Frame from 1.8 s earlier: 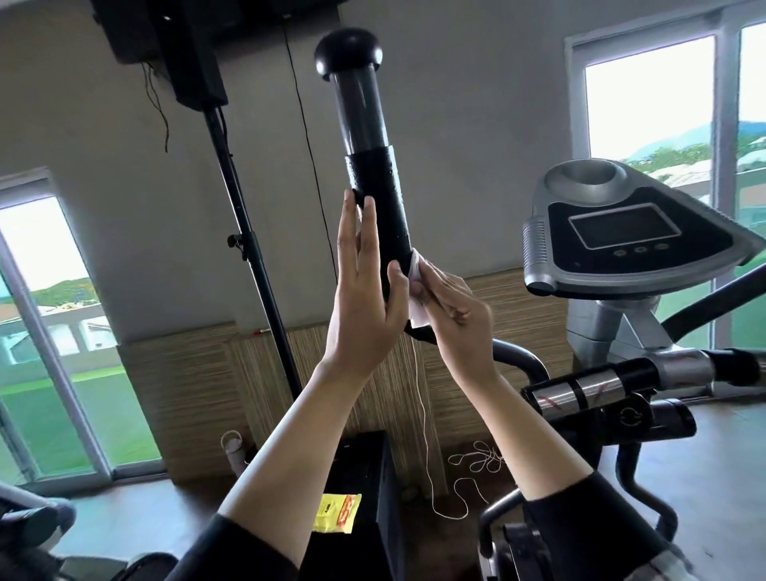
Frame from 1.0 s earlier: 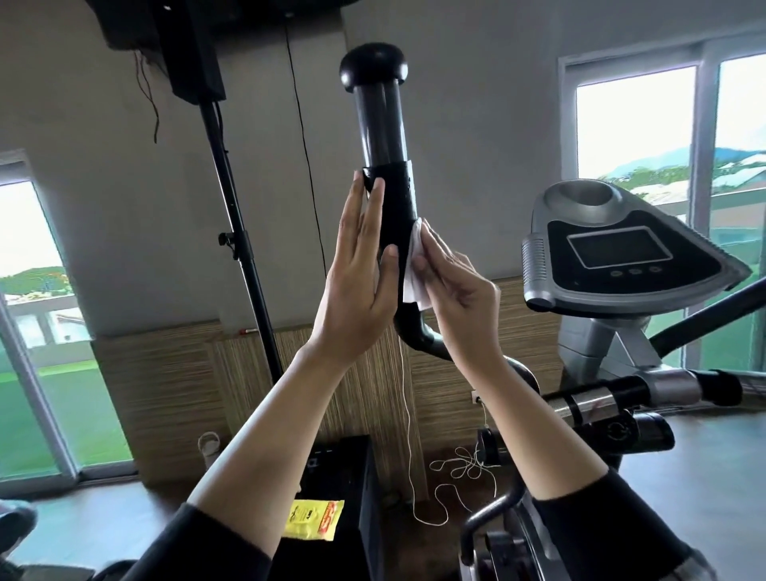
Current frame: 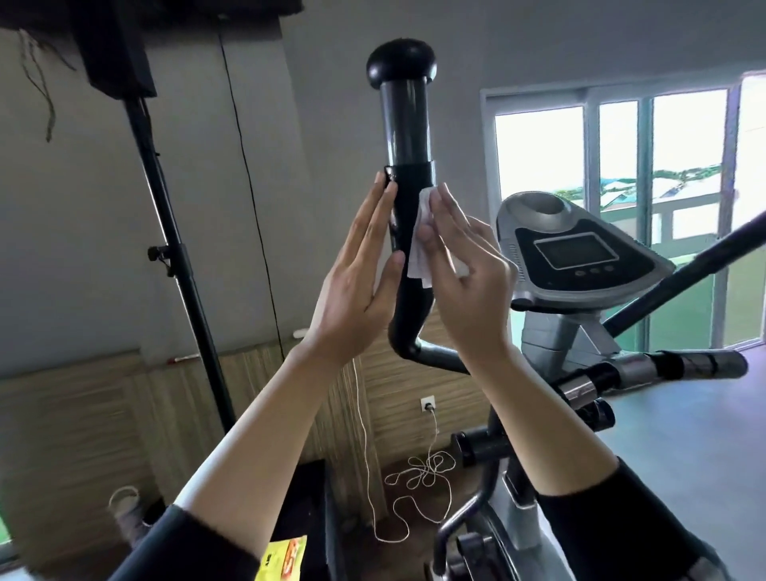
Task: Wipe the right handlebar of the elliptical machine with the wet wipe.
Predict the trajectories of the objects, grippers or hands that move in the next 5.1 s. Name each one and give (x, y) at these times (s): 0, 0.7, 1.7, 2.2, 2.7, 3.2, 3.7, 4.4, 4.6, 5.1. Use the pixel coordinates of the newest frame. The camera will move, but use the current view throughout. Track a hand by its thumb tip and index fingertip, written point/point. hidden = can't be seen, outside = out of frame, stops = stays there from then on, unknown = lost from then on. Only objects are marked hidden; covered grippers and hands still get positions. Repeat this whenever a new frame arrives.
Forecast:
white wet wipe: (421, 237) (426, 235) (423, 259) (424, 288) (423, 320) (419, 331) (408, 346) (399, 351) (402, 350) (390, 344)
left hand: (394, 246)/(383, 185) (396, 262)/(388, 200) (400, 280)/(389, 222) (402, 297)/(392, 241) (396, 320)/(394, 276) (394, 326)/(399, 288) (390, 331)/(402, 302) (391, 333)/(402, 313) (392, 332)/(402, 315) (400, 330)/(406, 317)
right hand: (426, 232)/(437, 200) (428, 243)/(449, 196) (430, 263)/(444, 224) (425, 300)/(443, 267) (422, 333)/(441, 308) (412, 344)/(431, 324) (404, 353)/(424, 341) (394, 355)/(410, 349) (400, 355)/(411, 351) (394, 351)/(383, 341)

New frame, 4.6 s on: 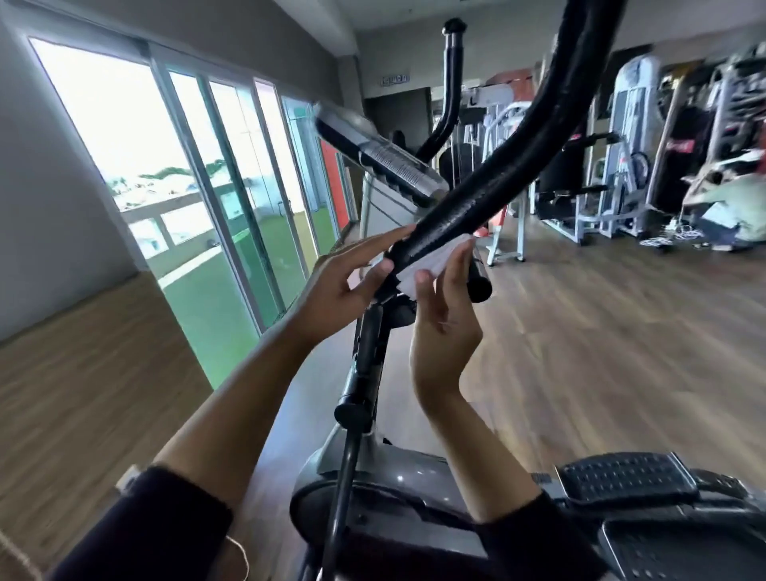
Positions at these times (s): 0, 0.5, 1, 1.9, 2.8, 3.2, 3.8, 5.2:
white wet wipe: (431, 265) (407, 268) (423, 252) (468, 207) (518, 150) (548, 105) (581, 42) (560, 22)
left hand: (389, 255)/(404, 220) (383, 254)/(405, 224) (397, 243)/(417, 215) (422, 211)/(457, 176) (458, 182)/(503, 139) (476, 159)/(529, 100) (519, 129)/(544, 43) (479, 172)/(515, 134)
right hand: (425, 275)/(467, 248) (400, 281)/(439, 250) (410, 265)/(452, 233) (464, 220)/(497, 179) (508, 160)/(559, 106) (540, 111)/(597, 44) (577, 49)/outside (552, 43)/outside

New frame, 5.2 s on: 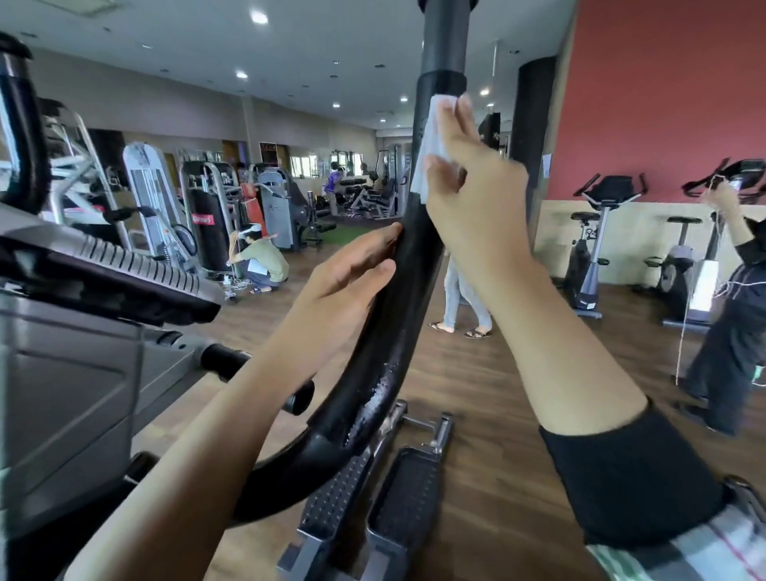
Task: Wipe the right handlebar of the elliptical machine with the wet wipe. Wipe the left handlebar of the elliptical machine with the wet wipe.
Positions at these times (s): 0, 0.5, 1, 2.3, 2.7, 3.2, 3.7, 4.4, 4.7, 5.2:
white wet wipe: (434, 145) (425, 172) (412, 232) (370, 328) (359, 356) (359, 361) (348, 389) (328, 525) outside outside
left hand: (386, 267)/(401, 228) (380, 301)/(395, 256) (353, 362)/(371, 306) (310, 412)/(341, 365) (299, 412)/(336, 372) (299, 419)/(336, 377) (300, 420)/(336, 376) (248, 496)/(266, 432) outside outside
right hand: (435, 160)/(440, 95) (428, 190)/(426, 129) (419, 241)/(410, 212) (369, 338)/(380, 284) (359, 365)/(366, 307) (357, 370)/(372, 315) (341, 399)/(364, 340) (332, 545)/(344, 471) outside outside

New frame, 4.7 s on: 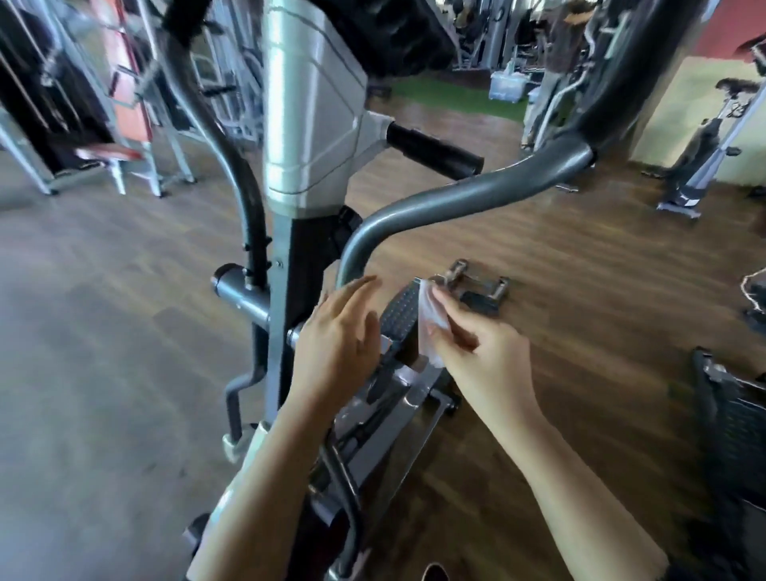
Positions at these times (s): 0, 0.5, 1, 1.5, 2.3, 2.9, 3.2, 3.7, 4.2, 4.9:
white wet wipe: (431, 320) (230, 527) outside outside outside outside (77, 298) (86, 82) (155, 12) (164, 15)
left hand: (371, 312)/(377, 279) (187, 566)/(188, 527) outside outside outside outside (40, 299)/(64, 287) (109, 100)/(128, 77) (151, 18)/outside outside
right hand: (440, 327)/(437, 289) (213, 523)/(225, 528) outside outside outside outside (78, 303)/(79, 298) (87, 87)/(86, 70) (152, 16)/(159, 17) (159, 1)/outside

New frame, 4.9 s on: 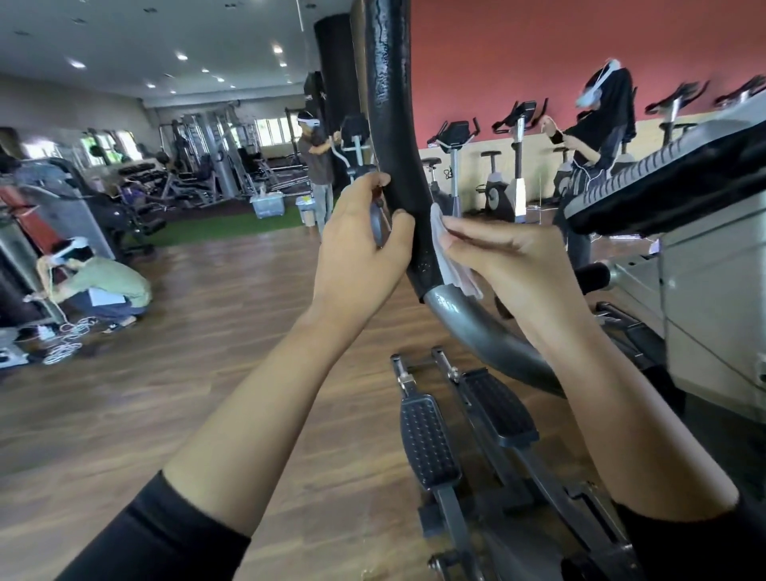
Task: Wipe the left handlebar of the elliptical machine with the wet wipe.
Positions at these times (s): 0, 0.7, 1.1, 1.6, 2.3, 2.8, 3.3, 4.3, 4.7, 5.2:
white wet wipe: (450, 253) (438, 222) (434, 206) (433, 200) (423, 165) (411, 104) (411, 40) (393, 7) (398, 100) (413, 156)
left hand: (400, 210)/(391, 179) (394, 198)/(381, 151) (397, 194)/(383, 145) (387, 186)/(376, 136) (387, 159)/(370, 103) (384, 136)/(372, 71) (384, 103)/(364, 27) (377, 114)/(361, 44) (380, 159)/(367, 101) (391, 204)/(378, 155)
right hand: (442, 236)/(444, 208) (429, 204)/(429, 181) (425, 187)/(426, 170) (424, 185)/(425, 166) (414, 142)/(415, 123) (413, 85)/(415, 67) (413, 17)/outside (391, 2)/outside (396, 80)/(401, 59) (411, 145)/(407, 123)

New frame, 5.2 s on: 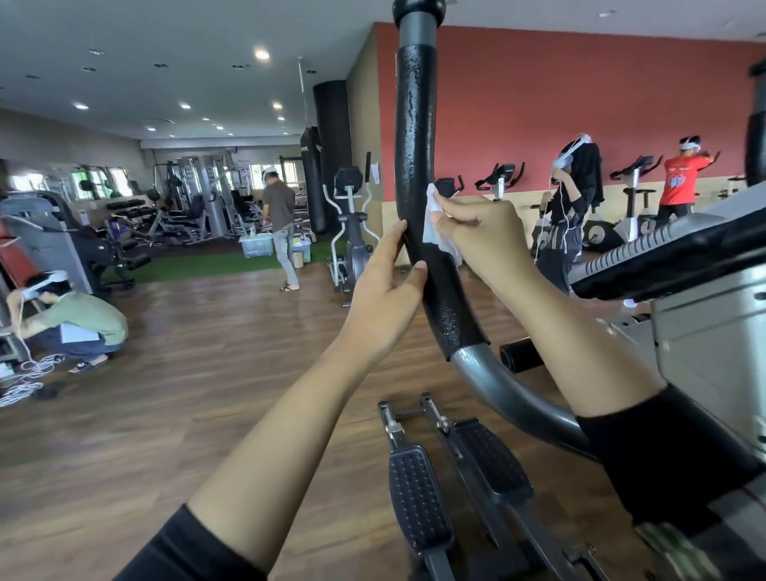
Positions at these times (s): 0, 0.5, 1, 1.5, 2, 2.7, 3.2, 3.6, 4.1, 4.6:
white wet wipe: (437, 225) (460, 287) (461, 312) (461, 332) (449, 322) (423, 253) (424, 244) (419, 223) (412, 212) (408, 203)
left hand: (417, 267)/(405, 223) (426, 300)/(412, 249) (421, 290)/(407, 240) (417, 273)/(406, 225) (408, 246)/(406, 193) (403, 224)/(407, 169) (400, 199)/(392, 156) (401, 188)/(391, 135) (403, 181)/(404, 116) (399, 171)/(406, 101)
right hand: (436, 216)/(432, 197) (455, 271)/(453, 249) (463, 301)/(459, 274) (459, 325)/(460, 295) (450, 310)/(451, 291) (423, 241)/(424, 229) (423, 235)/(424, 218) (416, 214)/(421, 197) (409, 205)/(415, 189) (405, 193)/(411, 173)

